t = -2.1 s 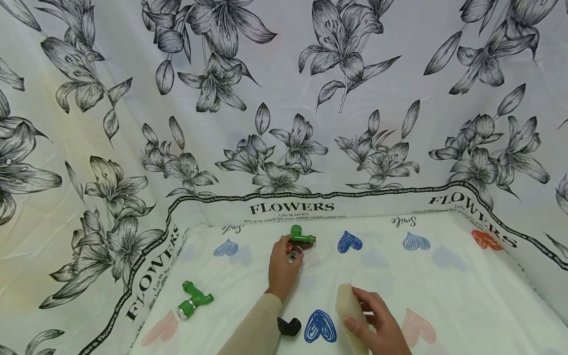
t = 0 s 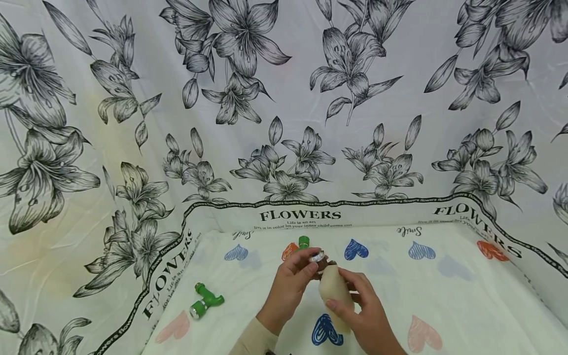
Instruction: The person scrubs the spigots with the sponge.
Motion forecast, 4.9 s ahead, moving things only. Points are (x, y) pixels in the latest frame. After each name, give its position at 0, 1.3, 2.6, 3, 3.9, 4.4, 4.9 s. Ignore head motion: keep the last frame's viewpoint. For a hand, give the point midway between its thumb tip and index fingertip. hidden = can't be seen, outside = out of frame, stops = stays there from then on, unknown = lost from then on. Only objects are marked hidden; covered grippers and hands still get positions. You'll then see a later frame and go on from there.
beige sponge: (335, 296) (338, 299) (334, 300) (335, 300) (348, 288) (332, 303) (336, 305)
brown spigot: (322, 266) (324, 272) (321, 274) (321, 276) (325, 289) (318, 277) (318, 280)
left hand: (314, 259) (315, 264) (311, 266) (312, 267) (315, 271) (310, 266) (308, 270)
right hand: (327, 282) (327, 287) (324, 290) (324, 288) (339, 279) (322, 293) (326, 296)

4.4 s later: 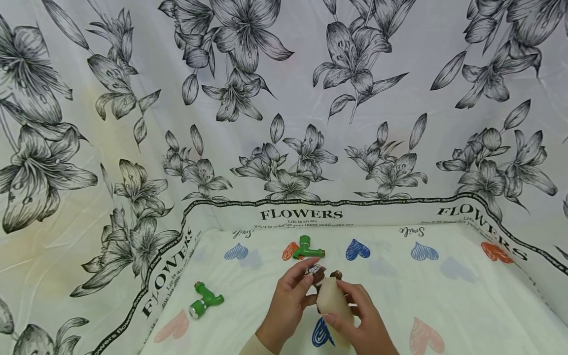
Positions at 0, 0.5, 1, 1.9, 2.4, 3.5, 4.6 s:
beige sponge: (334, 306) (338, 307) (346, 300) (354, 295) (345, 305) (358, 294) (345, 305)
brown spigot: (319, 279) (319, 281) (322, 288) (328, 290) (324, 288) (329, 291) (324, 290)
left hand: (311, 268) (309, 271) (312, 276) (314, 281) stops
right hand: (323, 295) (328, 298) (336, 292) (345, 284) (336, 293) (349, 282) (335, 293)

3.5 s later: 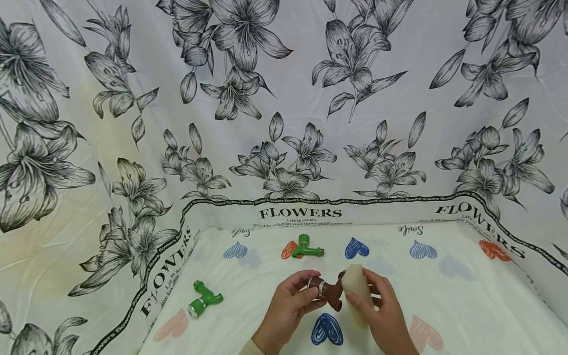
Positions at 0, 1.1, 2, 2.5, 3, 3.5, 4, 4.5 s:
beige sponge: (357, 292) (344, 303) (355, 295) (347, 297) (349, 300) (350, 296) (358, 291) (346, 298)
brown spigot: (328, 290) (323, 288) (328, 291) (325, 290) (332, 290) (334, 298) (338, 299) (330, 295)
left hand: (313, 282) (310, 279) (313, 282) (310, 280) (321, 292) (334, 305) (332, 308) (330, 303)
right hand: (348, 280) (334, 292) (346, 283) (339, 288) (342, 285) (342, 284) (351, 279) (337, 286)

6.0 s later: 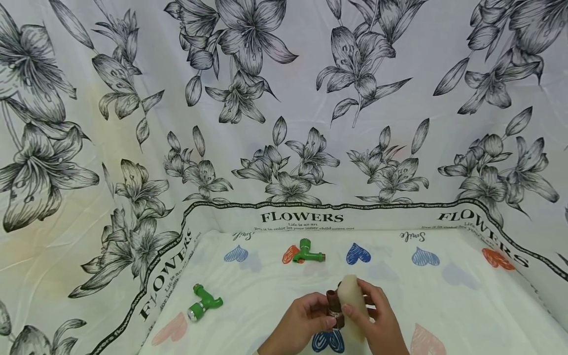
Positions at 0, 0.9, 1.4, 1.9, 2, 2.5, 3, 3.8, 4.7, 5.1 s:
beige sponge: (352, 299) (352, 302) (356, 298) (342, 313) (341, 314) (344, 315) (347, 319) (339, 318) (337, 318) (334, 320)
brown spigot: (335, 304) (334, 305) (335, 305) (327, 289) (327, 290) (328, 291) (330, 294) (326, 289) stops
left hand: (330, 314) (330, 314) (330, 316) (325, 303) (325, 303) (326, 303) (324, 303) stops
right hand: (345, 291) (342, 293) (348, 289) (332, 304) (331, 304) (336, 300) (338, 299) (330, 305) stops

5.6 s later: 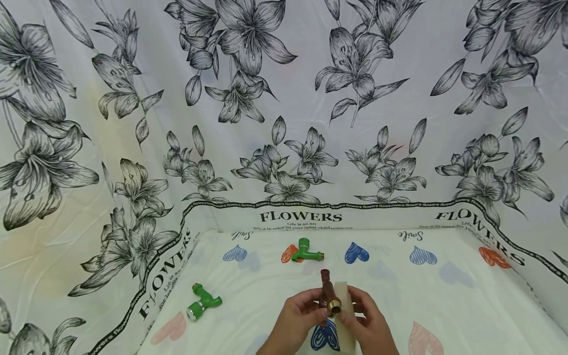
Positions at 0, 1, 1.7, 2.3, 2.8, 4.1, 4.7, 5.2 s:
brown spigot: (328, 294) (325, 292) (322, 283) (328, 292) (316, 294) stops
left hand: (325, 303) (325, 302) (321, 297) (320, 299) (317, 296) (308, 289) stops

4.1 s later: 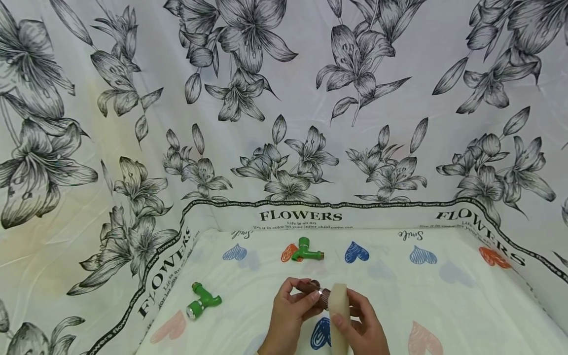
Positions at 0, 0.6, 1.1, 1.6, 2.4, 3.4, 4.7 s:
beige sponge: (338, 313) (340, 309) (337, 312) (342, 308) (336, 318) (345, 318) (358, 320)
brown spigot: (315, 291) (316, 293) (315, 291) (317, 295) (282, 281) (225, 278) (222, 277)
left hand: (308, 289) (308, 289) (306, 287) (307, 290) (277, 272) (222, 279) (289, 227)
right hand: (334, 298) (333, 299) (331, 299) (336, 294) (329, 308) (335, 309) (350, 312)

